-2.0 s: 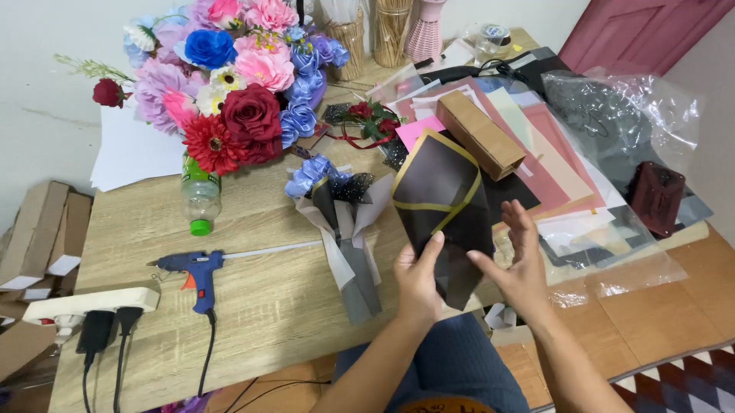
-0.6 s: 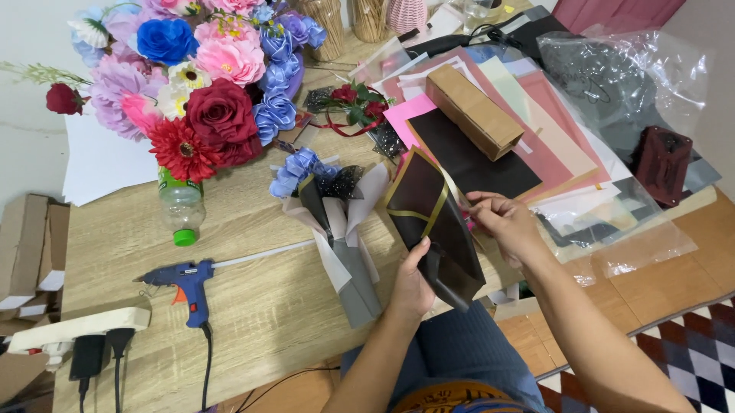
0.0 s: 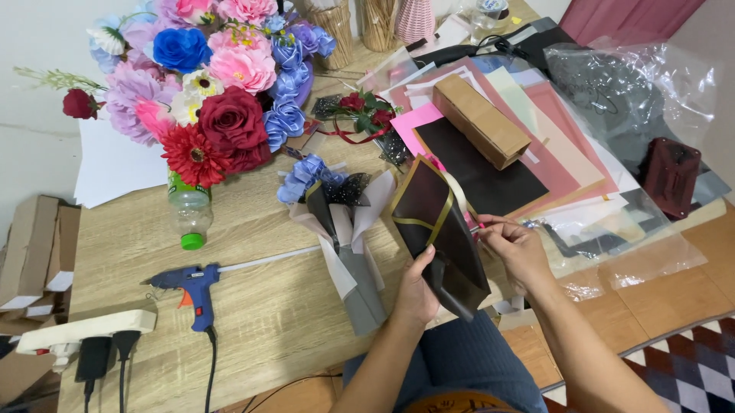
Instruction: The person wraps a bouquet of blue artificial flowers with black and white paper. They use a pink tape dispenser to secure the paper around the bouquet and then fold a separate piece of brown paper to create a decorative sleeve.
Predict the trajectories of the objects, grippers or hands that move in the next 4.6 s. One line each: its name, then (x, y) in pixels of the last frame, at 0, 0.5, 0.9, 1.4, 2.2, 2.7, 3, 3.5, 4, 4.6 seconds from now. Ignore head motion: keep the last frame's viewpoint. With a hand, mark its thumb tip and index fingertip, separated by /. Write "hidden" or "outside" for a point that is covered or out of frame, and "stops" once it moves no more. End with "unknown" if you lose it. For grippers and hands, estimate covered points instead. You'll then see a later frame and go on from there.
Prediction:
black wrapping paper with gold trim: (439, 235) (441, 235) (450, 233) (466, 239) (462, 233) (463, 235) (491, 213) (489, 206) (544, 173) (444, 123)
blue rose bouquet in grey and white wrap: (342, 229) (342, 229) (342, 229) (342, 229) (342, 229) (342, 229) (342, 229) (344, 228) (348, 195) (338, 179)
left hand: (437, 242)/(440, 237) (439, 243)/(441, 239) (447, 245)/(439, 246) (457, 252)/(458, 262) (459, 258)/(456, 268) (451, 268)/(456, 260) (420, 281)/(395, 243) (375, 256)/(315, 229) (375, 258)/(306, 244) (415, 234)/(394, 212)
right hand: (479, 233)/(478, 236) (480, 241)/(480, 238) (475, 250)/(486, 245) (468, 255)/(470, 253) (458, 256)/(451, 249) (472, 275)/(476, 235) (481, 245)/(487, 232) (478, 240)/(485, 230) (515, 205)/(524, 191) (415, 185)/(429, 173)

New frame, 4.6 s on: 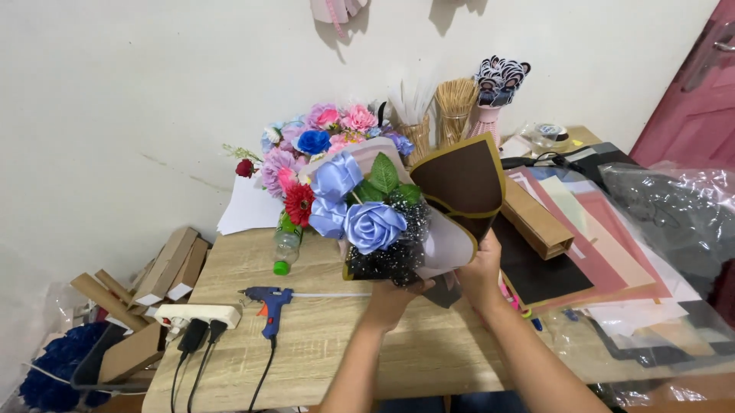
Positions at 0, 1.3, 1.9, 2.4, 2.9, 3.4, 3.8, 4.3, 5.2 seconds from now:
black wrapping paper with gold trim: (465, 197) (471, 184) (471, 168) (501, 181) (514, 197) (504, 204) (484, 216) (452, 239) (516, 268)
blue rose bouquet in grey and white wrap: (388, 229) (403, 220) (409, 216) (428, 213) (431, 217) (424, 214) (425, 231) (413, 249) (466, 271)
left hand: (440, 282)/(428, 264) (429, 268)/(413, 243) (437, 257)/(417, 231) (447, 269)/(445, 267) (454, 275)/(452, 276) (446, 269)/(441, 246) (442, 277)/(451, 282) (440, 279)/(411, 279) (479, 314)/(459, 313)
right hand: (441, 239)/(451, 231) (441, 255)/(451, 231) (453, 259)/(465, 241) (453, 265)/(456, 269) (477, 276)/(456, 270) (463, 296)/(452, 274) (462, 287)/(468, 268) (518, 276)/(522, 269) (511, 292)/(515, 300)

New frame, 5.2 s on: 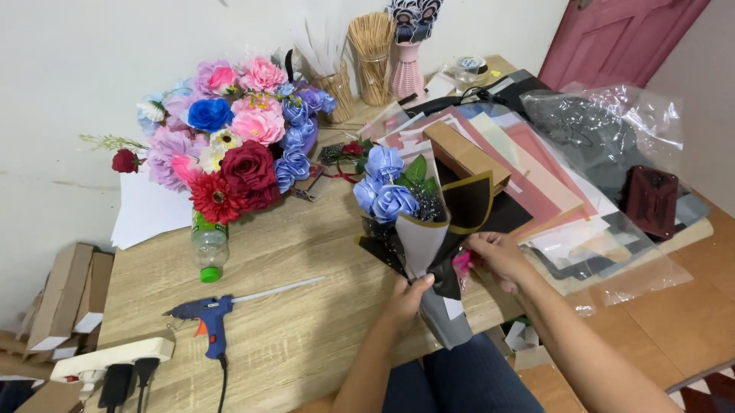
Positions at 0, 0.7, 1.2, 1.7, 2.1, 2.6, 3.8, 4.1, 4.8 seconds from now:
black wrapping paper with gold trim: (463, 220) (455, 217) (455, 214) (457, 215) (460, 211) (476, 208) (476, 183) (474, 184) (462, 190)
blue rose bouquet in grey and white wrap: (416, 235) (411, 236) (412, 234) (412, 235) (413, 232) (424, 233) (412, 220) (410, 220) (396, 231)
left hand: (436, 277)/(415, 276) (430, 281)/(419, 271) (426, 283)/(418, 272) (431, 279)/(421, 268) (432, 276)/(417, 269) (444, 275)/(441, 270) (438, 278)/(419, 259) (439, 282)/(420, 268) (427, 275)/(417, 255)
right hand: (462, 246)/(467, 253) (463, 259)/(463, 261) (463, 258)/(463, 263) (459, 256)/(463, 266) (470, 269)/(470, 269) (450, 274)/(449, 274) (441, 266)/(448, 273) (436, 265)/(448, 272) (433, 271)/(439, 269)

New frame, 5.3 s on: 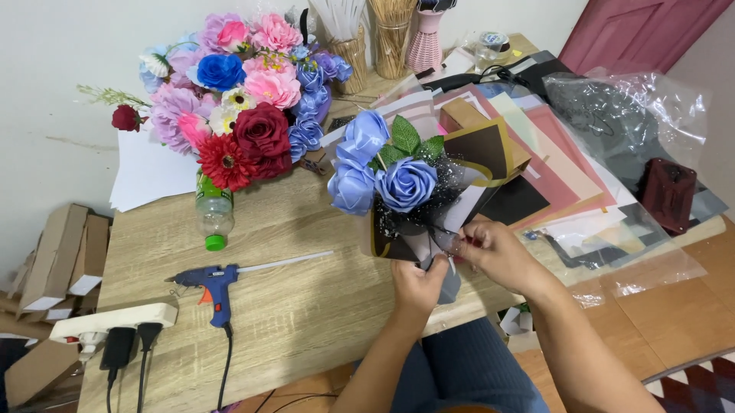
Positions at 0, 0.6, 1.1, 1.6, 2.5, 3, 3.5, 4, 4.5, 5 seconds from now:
black wrapping paper with gold trim: (485, 164) (472, 164) (466, 165) (460, 169) (466, 175) (466, 176) (424, 178) (469, 193) (452, 203) (458, 198)
blue rose bouquet in grey and white wrap: (413, 203) (410, 202) (412, 205) (407, 207) (409, 207) (410, 208) (373, 207) (418, 213) stops
left hand: (444, 253)/(430, 229) (431, 263)/(424, 248) (435, 252)/(431, 252) (436, 252)/(429, 256) (432, 262)/(429, 260) (438, 258)/(434, 255) (400, 257)/(390, 237) (435, 260)/(431, 250) stops
right hand: (450, 243)/(453, 249) (442, 240)/(444, 247) (438, 243)/(440, 241) (432, 239)/(434, 238) (430, 245)/(447, 230) (438, 232)/(452, 222) (492, 218)/(493, 217) (471, 216)/(472, 221) (478, 224)/(482, 227) (484, 241)/(485, 244)

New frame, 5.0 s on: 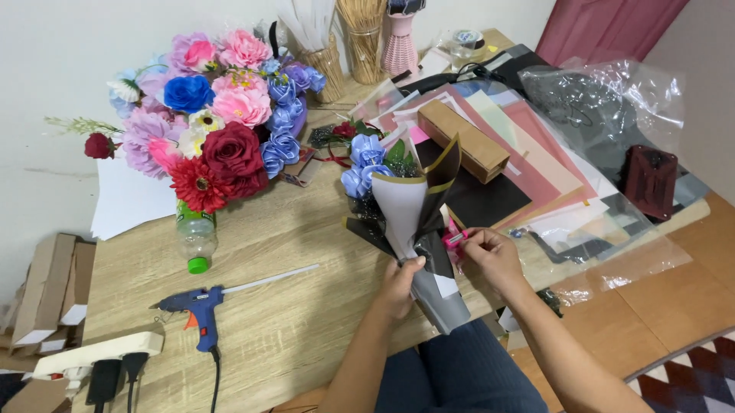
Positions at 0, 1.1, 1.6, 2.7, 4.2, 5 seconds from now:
black wrapping paper with gold trim: (438, 198) (433, 179) (421, 225) (438, 208) (388, 195) (379, 200)
blue rose bouquet in grey and white wrap: (397, 220) (383, 204) (424, 218) (468, 193) (429, 174) (413, 164)
left hand: (422, 261)/(419, 254) (422, 241)/(390, 238) (413, 289)/(452, 276) (400, 242)/(408, 228) (430, 238)/(400, 218) (421, 228)/(387, 215)
right hand: (465, 240)/(466, 243) (480, 237)/(481, 227) (458, 260)/(454, 193) (452, 248)/(489, 180) (440, 229)/(444, 229) (425, 218)/(432, 220)

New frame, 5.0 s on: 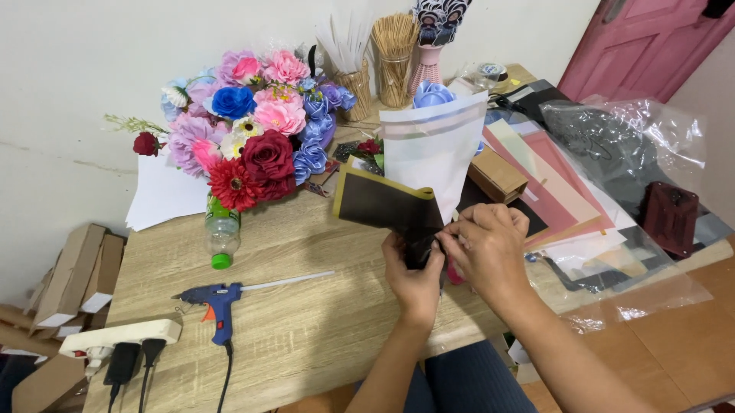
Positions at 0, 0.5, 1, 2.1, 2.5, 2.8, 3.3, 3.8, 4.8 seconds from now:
black wrapping paper with gold trim: (400, 212) (392, 222) (390, 223) (417, 217) (448, 186) (450, 198) (456, 205) (454, 226) (446, 233)
blue rose bouquet in grey and white wrap: (434, 181) (424, 185) (421, 194) (503, 197) (495, 178) (493, 191) (462, 205) (436, 204) (424, 218)
left hand: (437, 243)/(405, 228) (428, 247)/(396, 234) (433, 250)/(411, 238) (439, 272)/(387, 208) (410, 233)/(409, 234) (430, 235)/(425, 236) (432, 246)/(446, 243) (426, 262)/(432, 253) (432, 262)/(423, 255)
right hand: (442, 233)/(448, 235) (439, 239)/(455, 227) (436, 236)/(448, 222) (445, 261)/(462, 283) (452, 260)/(458, 249) (452, 272)/(451, 249) (458, 278)/(462, 266) (449, 284)/(446, 237) (470, 239)/(479, 245)

